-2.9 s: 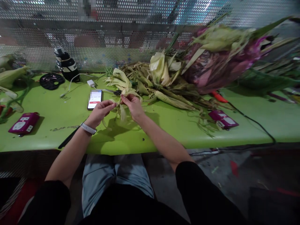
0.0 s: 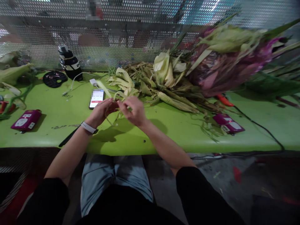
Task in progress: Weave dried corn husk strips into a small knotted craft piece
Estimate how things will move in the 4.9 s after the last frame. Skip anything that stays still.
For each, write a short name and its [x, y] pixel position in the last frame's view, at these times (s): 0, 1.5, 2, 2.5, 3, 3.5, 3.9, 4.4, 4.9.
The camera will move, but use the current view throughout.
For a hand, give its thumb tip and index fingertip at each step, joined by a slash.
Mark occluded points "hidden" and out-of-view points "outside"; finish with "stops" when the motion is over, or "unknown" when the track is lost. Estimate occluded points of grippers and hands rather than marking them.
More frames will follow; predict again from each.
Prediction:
knotted corn husk strips: [116, 103] [116, 104] [119, 106] [111, 106] [112, 107] [120, 112] [121, 111] [118, 108] [113, 106]
left hand: [115, 99]/[118, 103] [114, 99]/[117, 103] [118, 105]/[118, 113] [109, 96]/[117, 97] [110, 96]/[115, 99] [126, 114]/[129, 119] [124, 109]/[126, 115] [120, 104]/[120, 114] [112, 97]/[114, 104]
right hand: [115, 106]/[119, 109] [120, 103]/[117, 94] [124, 99]/[119, 98] [111, 111]/[114, 115] [111, 112]/[116, 116] [114, 103]/[116, 109] [116, 100]/[116, 109] [119, 102]/[124, 104] [113, 112]/[117, 112]

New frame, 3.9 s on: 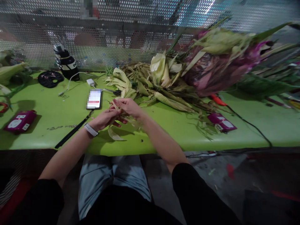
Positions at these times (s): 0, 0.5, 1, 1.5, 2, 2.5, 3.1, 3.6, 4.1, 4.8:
knotted corn husk strips: [118, 112] [115, 108] [111, 107] [113, 103] [113, 103] [114, 102] [114, 104] [114, 104] [114, 103] [118, 109]
left hand: [121, 109]/[124, 115] [117, 104]/[117, 114] [109, 97]/[111, 105] [110, 99]/[108, 106] [110, 97]/[115, 98] [113, 99]/[119, 99] [111, 98]/[115, 103] [112, 99]/[113, 100] [113, 100]/[114, 98] [119, 110]/[117, 112]
right hand: [113, 100]/[114, 109] [117, 102]/[121, 104] [110, 113]/[115, 113] [118, 99]/[120, 103] [119, 100]/[118, 98] [114, 103]/[115, 106] [114, 105]/[115, 106] [115, 105]/[115, 106] [115, 104]/[115, 105] [115, 99]/[118, 106]

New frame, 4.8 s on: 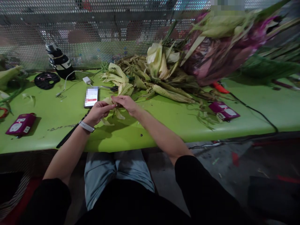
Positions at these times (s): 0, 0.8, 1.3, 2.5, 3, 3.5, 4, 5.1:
knotted corn husk strips: [115, 106] [113, 100] [108, 103] [109, 104] [112, 102] stops
left hand: [116, 106]/[114, 109] [111, 100]/[111, 102] [108, 96]/[111, 98] [107, 96]/[110, 96] [110, 99]/[111, 101] [110, 100]/[109, 106] [110, 101]/[109, 104] [111, 99]/[108, 102]
right hand: [111, 96]/[115, 102] [118, 86]/[121, 97] [105, 111]/[107, 113] [110, 103]/[111, 98] [113, 99]/[113, 101] [117, 96]/[116, 97] [118, 93]/[119, 96] [116, 94]/[118, 95]

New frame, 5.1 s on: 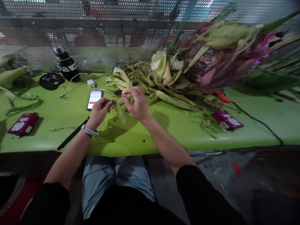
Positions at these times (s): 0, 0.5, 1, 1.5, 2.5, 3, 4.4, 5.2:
knotted corn husk strips: [118, 104] [116, 105] [116, 106] [117, 107] [121, 109] [122, 110] [116, 110] [118, 107]
left hand: [115, 103]/[112, 106] [112, 102]/[111, 107] [111, 105]/[108, 109] [113, 106]/[110, 108] [116, 110]/[118, 113] [117, 113]/[117, 114] [113, 110]/[116, 105] [116, 109]/[109, 105]
right hand: [121, 98]/[122, 99] [119, 103]/[121, 106] [121, 101]/[123, 104] [123, 95]/[128, 102] [124, 100]/[123, 96] [127, 97]/[126, 91] [119, 105]/[118, 108] [118, 102]/[122, 104]

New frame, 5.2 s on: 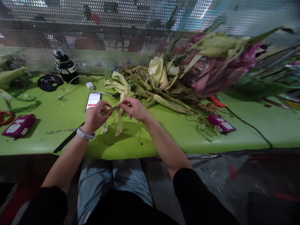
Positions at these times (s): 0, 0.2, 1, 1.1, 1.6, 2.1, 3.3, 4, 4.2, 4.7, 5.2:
left hand: [114, 112]/[108, 108] [114, 111]/[108, 106] [112, 106]/[111, 106] [113, 106]/[111, 106] [117, 110]/[116, 111] [114, 107]/[110, 112] [111, 105]/[110, 110] [113, 106]/[113, 111] [114, 105]/[112, 112] [116, 109]/[113, 116] [117, 112]/[116, 118]
right hand: [117, 105]/[120, 107] [117, 104]/[120, 106] [113, 110]/[115, 109] [114, 109]/[117, 107] [116, 101]/[121, 97] [119, 99]/[121, 98] [113, 109]/[116, 110] [116, 103]/[118, 103] [114, 104]/[117, 102] [116, 101]/[121, 106] [115, 104]/[118, 107]

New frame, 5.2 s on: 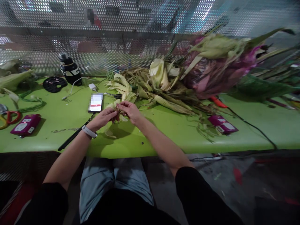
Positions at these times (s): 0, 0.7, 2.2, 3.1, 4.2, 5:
knotted corn husk strips: [118, 109] [117, 109] [117, 109] [115, 109] [111, 115] [114, 110]
left hand: [119, 112]/[118, 118] [119, 113]/[118, 119] [115, 109]/[116, 112] [112, 105]/[112, 109] [114, 108]/[114, 105] [110, 111]/[113, 113]
right hand: [117, 104]/[120, 107] [118, 104]/[123, 100] [120, 103]/[123, 108] [120, 108]/[120, 103] [108, 120]/[110, 122] [116, 112]/[120, 112]

